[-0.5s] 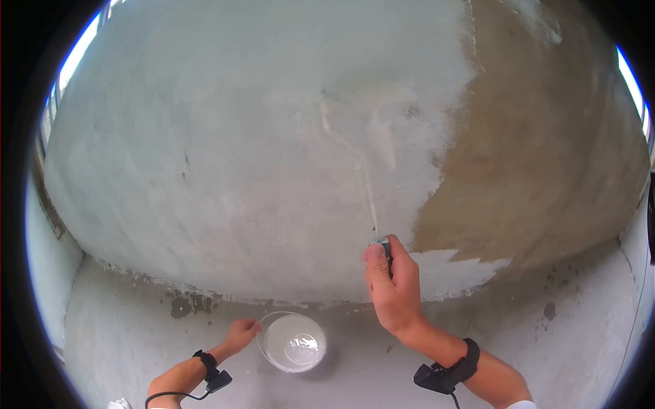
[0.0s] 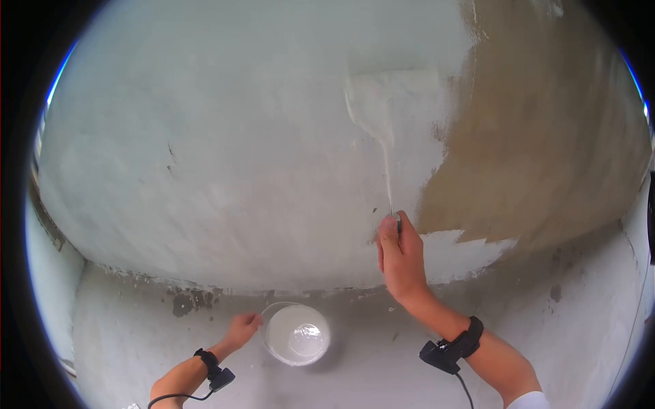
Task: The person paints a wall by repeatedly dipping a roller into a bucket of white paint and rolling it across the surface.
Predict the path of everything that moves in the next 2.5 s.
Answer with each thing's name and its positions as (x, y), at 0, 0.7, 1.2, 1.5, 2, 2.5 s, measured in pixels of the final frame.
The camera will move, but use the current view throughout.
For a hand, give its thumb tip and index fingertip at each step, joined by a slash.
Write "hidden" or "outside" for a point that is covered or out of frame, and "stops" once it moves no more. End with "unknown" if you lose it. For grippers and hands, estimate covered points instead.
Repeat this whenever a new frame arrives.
paint roller: (385, 141) (386, 273) (379, 245) (388, 278) (383, 271) (372, 271)
right hand: (385, 218)/(381, 233) (388, 313)/(387, 325) (385, 298)/(385, 297) (395, 318)/(399, 322) (397, 308)/(405, 304) (399, 306)/(409, 305)

